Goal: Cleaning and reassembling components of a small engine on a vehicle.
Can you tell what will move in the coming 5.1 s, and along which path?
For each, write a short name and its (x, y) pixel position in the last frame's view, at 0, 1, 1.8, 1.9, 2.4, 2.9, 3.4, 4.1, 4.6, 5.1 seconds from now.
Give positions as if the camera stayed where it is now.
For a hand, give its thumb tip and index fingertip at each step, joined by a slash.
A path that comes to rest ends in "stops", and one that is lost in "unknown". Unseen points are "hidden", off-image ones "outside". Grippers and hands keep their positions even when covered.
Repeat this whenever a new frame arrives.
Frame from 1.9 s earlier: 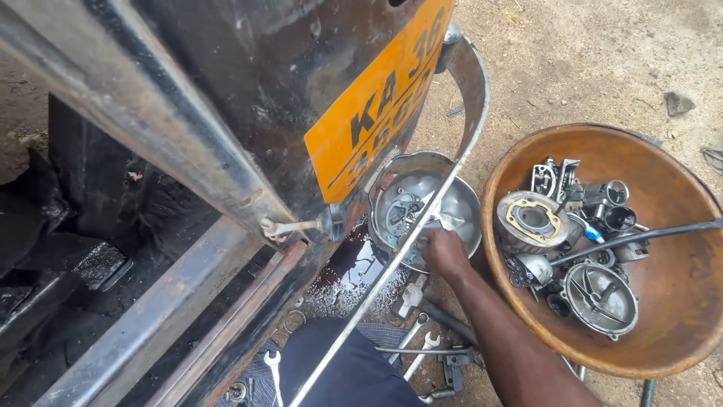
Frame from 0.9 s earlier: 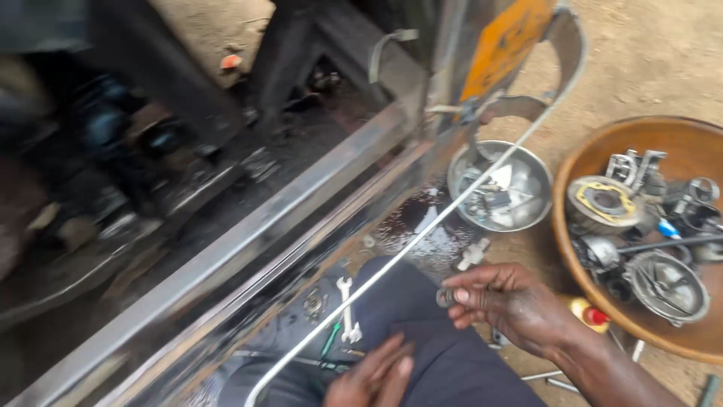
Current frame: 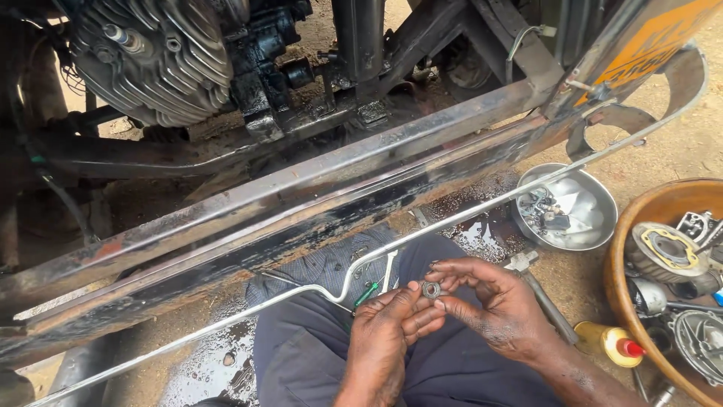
left hand: (411, 285)/(430, 289) (188, 182)/(185, 171) (184, 195)/(180, 186) (182, 194)/(179, 186) (187, 190)/(184, 182) (175, 188)/(179, 192) (106, 206)/(106, 193) (128, 212)/(127, 197) (148, 196)/(149, 183) (158, 188)/(157, 180)
right hand: (444, 306)/(437, 268) (292, 81)/(288, 80) (291, 114)/(297, 119) (292, 113)/(298, 118) (289, 117)/(295, 118) (294, 113)/(303, 116) (327, 93)/(332, 100) (339, 105)/(344, 106) (323, 113)/(327, 111) (304, 119)/(301, 117)

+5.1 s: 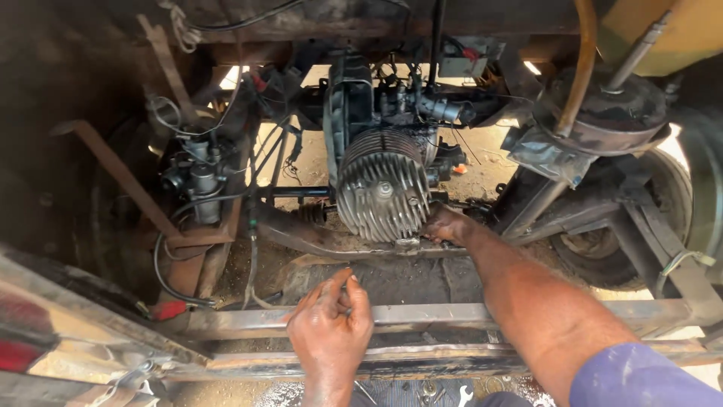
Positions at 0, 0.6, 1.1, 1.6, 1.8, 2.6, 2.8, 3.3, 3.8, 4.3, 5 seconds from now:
right hand: (421, 233)/(418, 230) (410, 226)/(403, 221) (410, 234)/(403, 227) (410, 233)/(404, 224) (411, 234)/(406, 226) (408, 230)/(402, 221) (413, 232)/(411, 229) (414, 225)/(409, 218) (412, 226)/(409, 221) (417, 217)/(415, 221) (418, 238)/(413, 232)

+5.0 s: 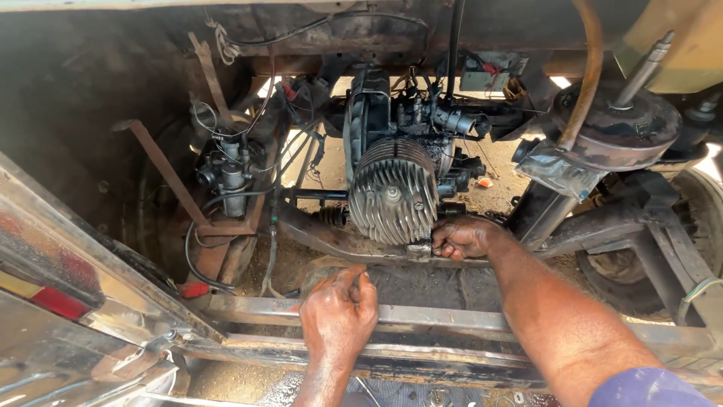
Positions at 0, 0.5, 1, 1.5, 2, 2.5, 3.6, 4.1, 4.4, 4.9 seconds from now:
small steel nut: hidden hidden hidden hidden hidden hidden (435, 253) (421, 276) (409, 271) (394, 275)
left hand: (362, 278)/(359, 267) (361, 277)/(359, 267) (362, 277)/(359, 267) (362, 278)/(358, 267) (363, 278)/(361, 268) (362, 278)/(360, 267) (393, 279)/(383, 264) (384, 283)/(382, 269) stops
right hand: (435, 244)/(431, 238) (437, 239)/(432, 234) (443, 248)/(433, 238) (440, 254)/(434, 240) (442, 241)/(436, 237) (433, 240)/(430, 232) (434, 253)/(444, 255) (422, 275)/(407, 256) (416, 275)/(407, 255) (400, 279)/(394, 265)

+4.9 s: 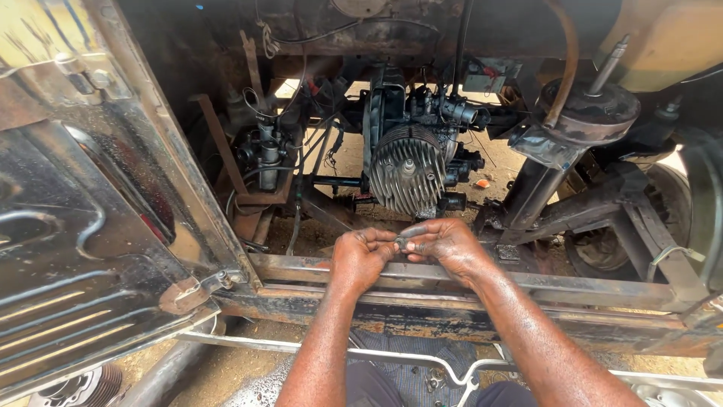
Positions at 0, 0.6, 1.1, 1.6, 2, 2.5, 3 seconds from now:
small steel nut: (404, 243) (449, 215) hidden hidden hidden hidden hidden
left hand: (394, 249)/(392, 238) (389, 247)/(391, 237) (386, 248)/(385, 236) (386, 250)/(384, 244) (386, 250)/(386, 241) (389, 250)/(388, 242) (379, 245)/(383, 236)
right hand: (410, 246)/(404, 236) (452, 217)/(451, 209) (440, 217)/(435, 210) (436, 217)/(435, 217) (436, 229)/(439, 229) (471, 235)/(479, 238) outside/(381, 406)

